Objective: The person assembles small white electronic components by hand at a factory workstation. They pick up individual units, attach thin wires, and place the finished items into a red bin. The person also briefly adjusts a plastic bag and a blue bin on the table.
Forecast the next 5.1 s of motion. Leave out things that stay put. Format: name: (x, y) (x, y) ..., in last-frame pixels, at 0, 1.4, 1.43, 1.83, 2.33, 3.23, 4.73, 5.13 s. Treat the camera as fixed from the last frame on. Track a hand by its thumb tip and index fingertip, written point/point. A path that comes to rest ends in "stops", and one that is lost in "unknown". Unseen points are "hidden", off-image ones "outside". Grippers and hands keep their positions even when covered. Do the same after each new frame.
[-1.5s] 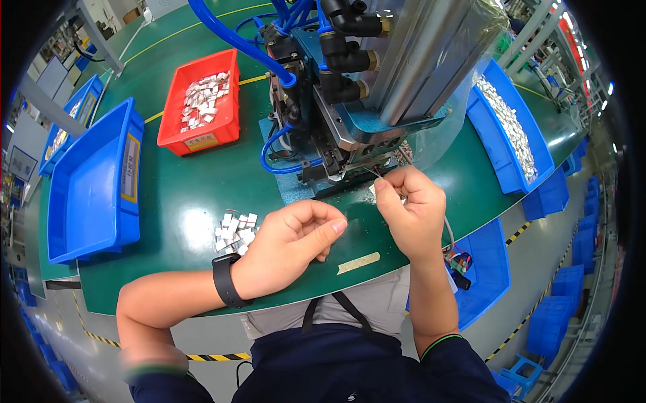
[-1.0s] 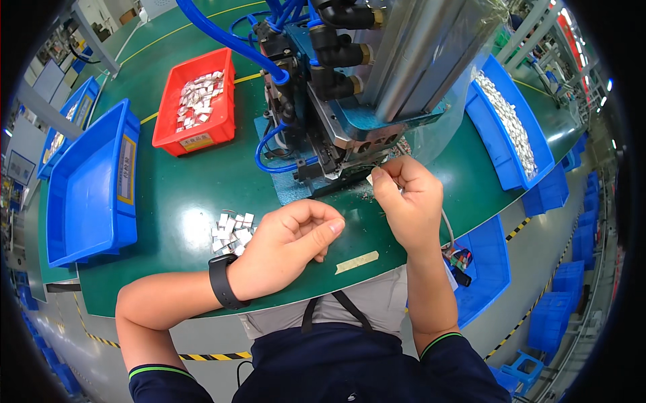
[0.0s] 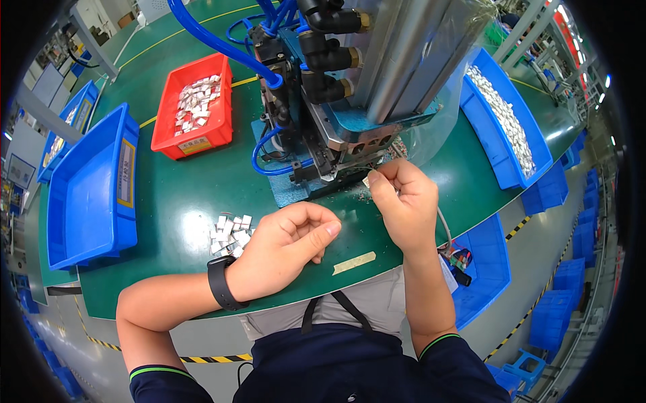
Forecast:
small white wired component: (366, 181) (345, 230) (344, 230) (349, 242) hidden hidden hidden hidden
right hand: (372, 177)/(376, 182) (349, 225)/(350, 228) (349, 227)/(349, 230) (349, 236)/(349, 244) (518, 105)/(519, 113) (432, 224)/(435, 217) (430, 11)/(434, 12) outside/(429, 3)

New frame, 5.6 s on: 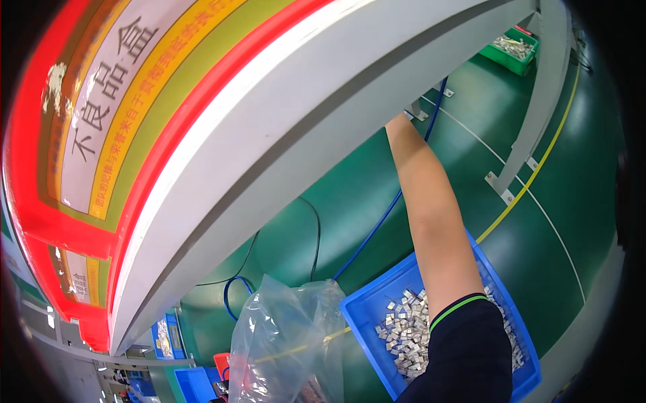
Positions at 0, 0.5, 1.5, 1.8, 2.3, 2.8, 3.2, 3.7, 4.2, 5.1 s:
blue bin of white components: (434, 322) (434, 322) (434, 322) (434, 322) (434, 322) (434, 322) (434, 322) (434, 322) (434, 322) (463, 365)
blue bin of components with red tag: hidden hidden (301, 238) (264, 278) (263, 286) (241, 297) stops
left hand: outside outside outside outside outside (223, 394)/(223, 389) (220, 400)/(217, 395) outside outside outside
right hand: (365, 82)/(370, 89) (355, 102)/(356, 110) (352, 214)/(352, 217) (352, 230)/(348, 232) (351, 251)/(349, 246) (460, 279)/(461, 274) outside outside outside (455, 380)/(469, 380)

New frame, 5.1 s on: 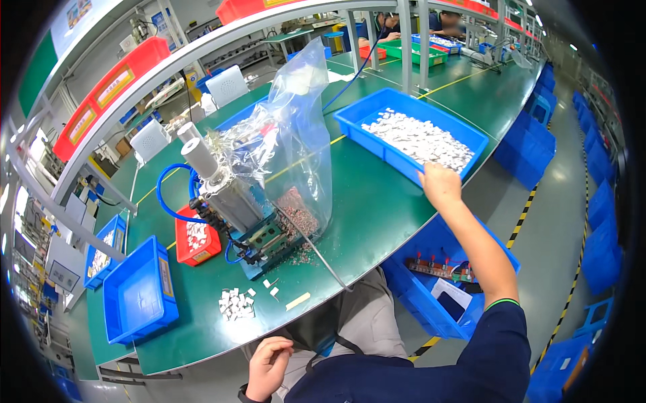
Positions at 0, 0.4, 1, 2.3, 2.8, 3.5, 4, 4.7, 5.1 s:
blue bin of white components: (414, 139) (432, 124) (348, 179) stops
blue bin of components with red tag: (245, 126) (245, 126) (245, 126) (253, 124) (257, 119) (245, 130) (251, 131) (251, 148) (248, 136)
left hand: (289, 354)/(292, 346) (273, 345)/(274, 338) (126, 260)/(124, 254) (225, 131)/(224, 129) (233, 121)/(232, 123) (205, 127)/(204, 131) (211, 143)/(207, 145) (211, 164)/(213, 169) (151, 304)/(144, 293)
right hand: (419, 175)/(431, 173) (419, 145)/(431, 137) (347, 260)/(347, 250) (387, 238)/(388, 238) (380, 238)/(381, 238) (371, 243)/(372, 245) (374, 154)/(375, 153) (170, 149)/(174, 143) (205, 160)/(208, 151)

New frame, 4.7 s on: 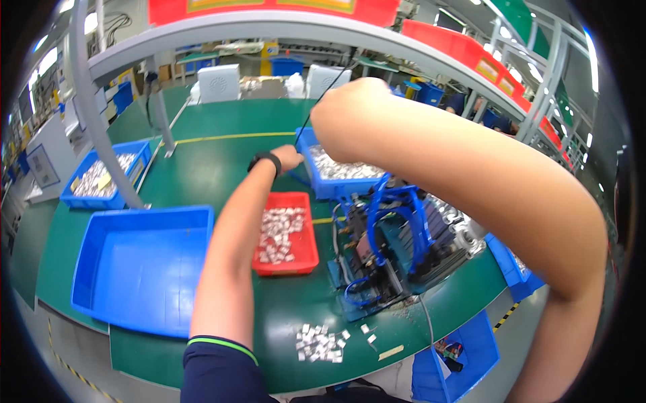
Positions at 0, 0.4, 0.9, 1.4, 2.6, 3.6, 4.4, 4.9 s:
blue bin of components with red tag: (343, 166) (341, 163) (355, 160) (350, 161) (233, 169) (213, 172) (220, 162) (222, 173)
empty blue bin: (144, 267) (144, 267) (144, 288) (146, 289) (140, 291) (141, 285) (142, 281) (143, 275)
left hand: (300, 160)/(294, 164) (174, 305)/(162, 281) (175, 363)/(147, 341) (186, 378)/(162, 361) (174, 370)/(162, 358) (177, 365)/(166, 348) (179, 362)/(167, 345) (161, 308)/(158, 293)
right hand: (353, 138)/(352, 132) (304, 154)/(309, 145) (306, 143)/(308, 133) (294, 137)/(292, 132) (206, 169)/(235, 167) (245, 176)/(244, 166) (256, 175)/(255, 173) (360, 391)/(348, 388)

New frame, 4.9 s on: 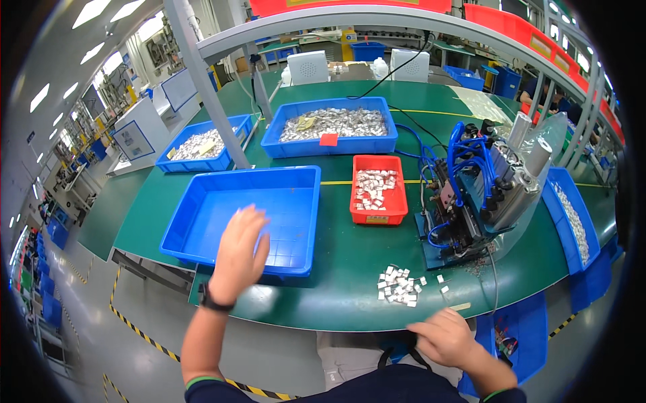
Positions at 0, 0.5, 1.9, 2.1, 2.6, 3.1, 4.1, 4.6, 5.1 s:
blue bin of components with red tag: (331, 127) (331, 127) (318, 135) stops
few small white wired components: hidden hidden hidden hidden (353, 157) (391, 247) (383, 239) (388, 244) (387, 245)
left hand: (263, 237)/(265, 221) (293, 148)/(296, 145) (334, 129)/(332, 131) (316, 116)/(314, 123) (344, 155)/(344, 154) (369, 237)/(367, 226) (384, 239)/(389, 233) (387, 241)/(395, 240) (384, 241)/(390, 242)
right hand: (424, 337)/(415, 329) (473, 308)/(473, 304) (459, 309)/(461, 303) (456, 307)/(459, 302) (405, 265)/(391, 261) (392, 230)/(383, 239) (401, 238)/(399, 241) (400, 242)/(396, 246) (398, 245)/(395, 250)

